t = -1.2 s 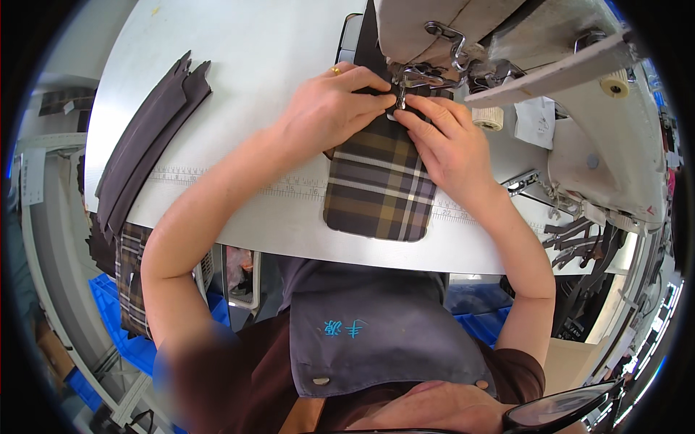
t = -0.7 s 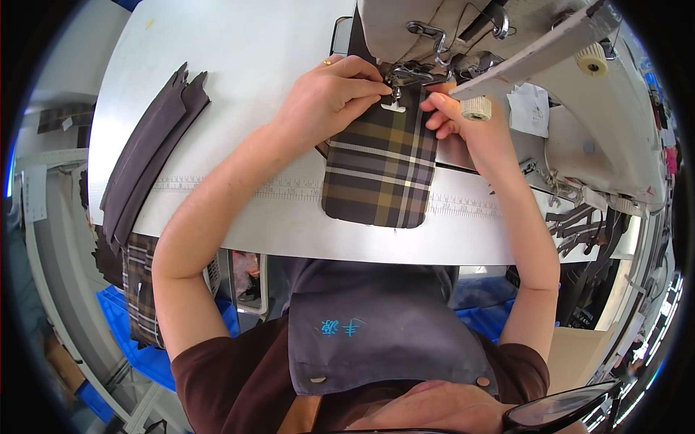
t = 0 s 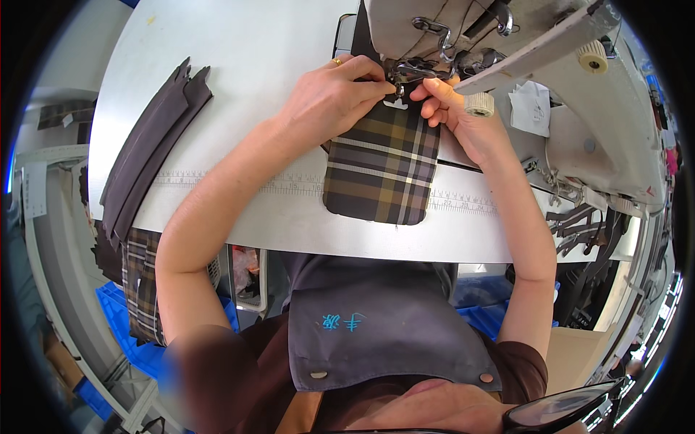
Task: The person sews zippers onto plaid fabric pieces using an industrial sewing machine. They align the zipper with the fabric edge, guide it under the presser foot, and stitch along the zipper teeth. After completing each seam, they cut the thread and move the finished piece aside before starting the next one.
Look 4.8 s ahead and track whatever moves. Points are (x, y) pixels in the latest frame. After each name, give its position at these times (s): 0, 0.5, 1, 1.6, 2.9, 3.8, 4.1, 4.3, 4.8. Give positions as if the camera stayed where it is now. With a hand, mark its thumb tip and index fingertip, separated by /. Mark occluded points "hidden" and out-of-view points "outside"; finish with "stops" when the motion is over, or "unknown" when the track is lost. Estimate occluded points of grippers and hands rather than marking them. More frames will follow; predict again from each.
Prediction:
plaid fabric panel with zipper: (386, 143) (385, 144) (381, 145) (385, 120) (385, 118) (380, 128) (380, 142) (380, 134) (379, 130)
left hand: (373, 96)/(388, 87) (369, 97)/(385, 85) (370, 100)/(382, 88) (382, 81)/(383, 77) (380, 79)/(378, 74) (369, 97)/(384, 89) (360, 100)/(382, 93) (362, 90)/(380, 83) (361, 85)/(381, 79)
right hand: (427, 78)/(416, 90) (425, 86)/(419, 81) (397, 101)/(397, 94) (390, 175)/(385, 151) (395, 162)/(391, 148) (394, 165)/(384, 144) (419, 121)/(397, 99) (421, 114)/(398, 90) (422, 112)/(399, 86)

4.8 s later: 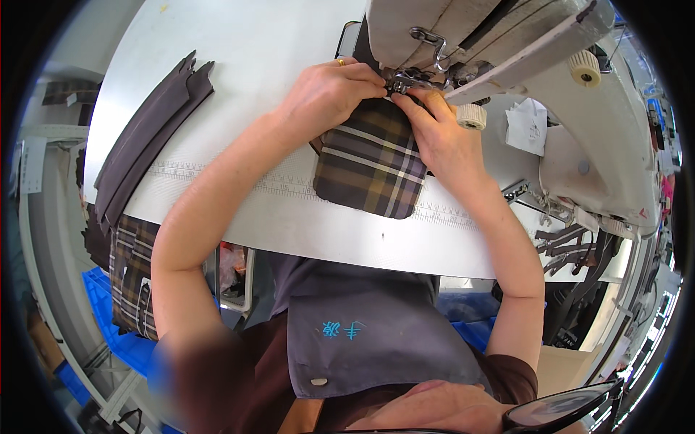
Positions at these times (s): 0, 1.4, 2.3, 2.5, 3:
plaid fabric panel with zipper: (375, 139) (356, 120) (246, 82) (261, 179) (342, 178)
left hand: (360, 93)/(381, 89) (351, 11)/(345, 10) (137, 80)/(153, 61) (197, 231)/(219, 216) (311, 275)/(326, 251)
right hand: (419, 124)/(398, 96) (385, 155)/(388, 127) (382, 155)/(390, 110) (393, 139)/(405, 105) (433, 97)/(441, 81)

